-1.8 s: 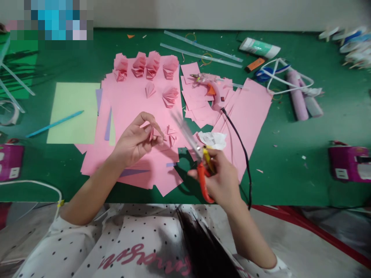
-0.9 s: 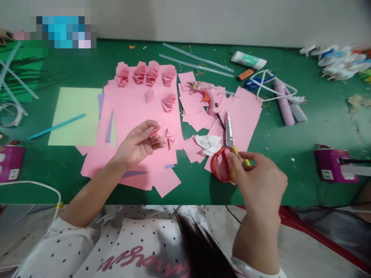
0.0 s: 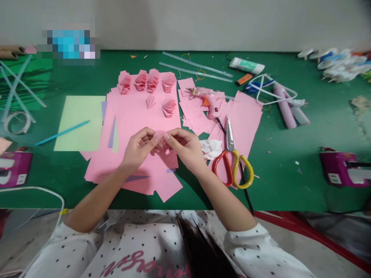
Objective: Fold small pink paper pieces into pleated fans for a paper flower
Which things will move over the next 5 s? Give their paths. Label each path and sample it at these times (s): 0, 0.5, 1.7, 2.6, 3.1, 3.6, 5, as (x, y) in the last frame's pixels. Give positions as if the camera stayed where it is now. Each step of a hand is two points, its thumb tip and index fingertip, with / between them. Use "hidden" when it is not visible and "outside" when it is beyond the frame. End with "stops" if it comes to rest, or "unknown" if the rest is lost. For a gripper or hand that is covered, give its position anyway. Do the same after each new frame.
left hand: (163, 137)/(159, 141) (162, 140)/(159, 141) (162, 135)/(156, 140) (160, 134)/(152, 139) (161, 134)/(155, 142) (163, 137)/(155, 144) (158, 134)/(151, 140)
right hand: (162, 135)/(163, 140) (161, 138)/(164, 144) (164, 138)/(161, 137) (163, 141)/(161, 137) (158, 142)/(163, 143) (157, 146)/(162, 147) (155, 144)/(160, 148)

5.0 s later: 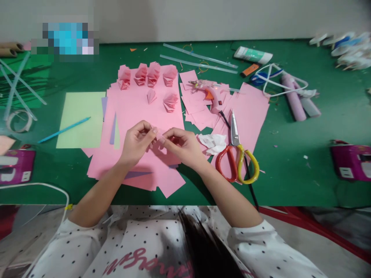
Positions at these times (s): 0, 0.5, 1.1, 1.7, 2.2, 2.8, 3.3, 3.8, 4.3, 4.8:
left hand: (159, 129)/(152, 136) (168, 135)/(159, 140) (169, 137)/(160, 139) (167, 138)/(164, 139) (168, 139)/(164, 140) (166, 137)/(163, 141) (166, 136)/(160, 141) (169, 141)/(162, 144) (166, 139)/(161, 144) (163, 135)/(160, 148)
right hand: (156, 139)/(161, 144) (166, 132)/(163, 128) (165, 134)/(164, 134) (164, 134)/(165, 134) (164, 134)/(165, 135) (164, 133)/(165, 134) (170, 128)/(166, 137) (162, 136)/(167, 139) (161, 134)/(164, 138) (167, 134)/(166, 139)

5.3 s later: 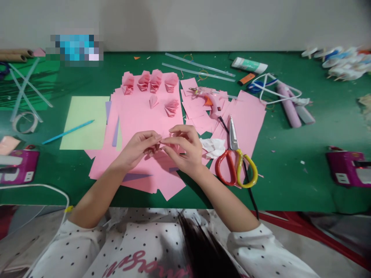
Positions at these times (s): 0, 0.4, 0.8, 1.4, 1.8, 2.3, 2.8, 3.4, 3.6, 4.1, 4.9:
left hand: (163, 136)/(158, 146) (164, 137)/(159, 142) (165, 135)/(159, 143) (165, 138)/(159, 144) (162, 137)/(158, 143) (161, 137)/(157, 143) (161, 140)/(154, 146) (164, 144)/(158, 146) (162, 140)/(157, 143) (163, 140)/(159, 143) (159, 136)/(156, 139)
right hand: (163, 144)/(161, 143) (160, 145)/(163, 142) (161, 145)/(165, 140) (160, 146)/(166, 140) (159, 146)/(166, 137) (161, 139)/(163, 147) (164, 140)/(168, 150) (160, 147)/(171, 155) (158, 147)/(162, 154) (163, 143)/(169, 151) (164, 136)/(168, 146)

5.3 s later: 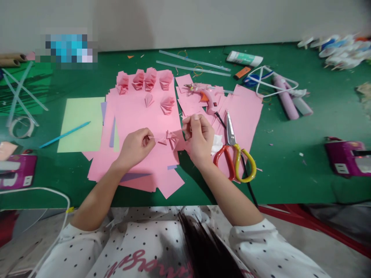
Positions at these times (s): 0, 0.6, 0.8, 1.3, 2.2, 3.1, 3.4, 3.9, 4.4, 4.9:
small folded pink paper piece: (148, 100) (148, 100) (148, 100) (145, 99) (165, 132) stops
left hand: (150, 141)/(151, 145) (146, 117)/(146, 113) (150, 100)/(143, 99) (148, 101)/(143, 100) (165, 134)/(161, 135) (166, 137)/(162, 136) stops
right hand: (196, 112)/(184, 124) (191, 115)/(181, 126) (189, 115)/(179, 127) (187, 116)/(178, 127) (166, 129)/(165, 134) (164, 136)/(165, 135) (165, 140)/(166, 136) (165, 136)/(165, 134) (167, 133)/(167, 133) (165, 138)/(168, 133)

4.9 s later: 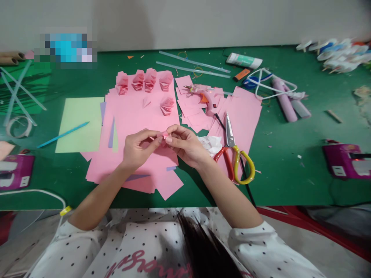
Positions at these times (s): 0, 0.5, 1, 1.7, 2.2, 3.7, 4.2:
right hand: (165, 139)/(167, 134) (164, 140)/(166, 135) (164, 134)/(165, 134) (168, 128)/(167, 135) (163, 132)/(165, 136) stops

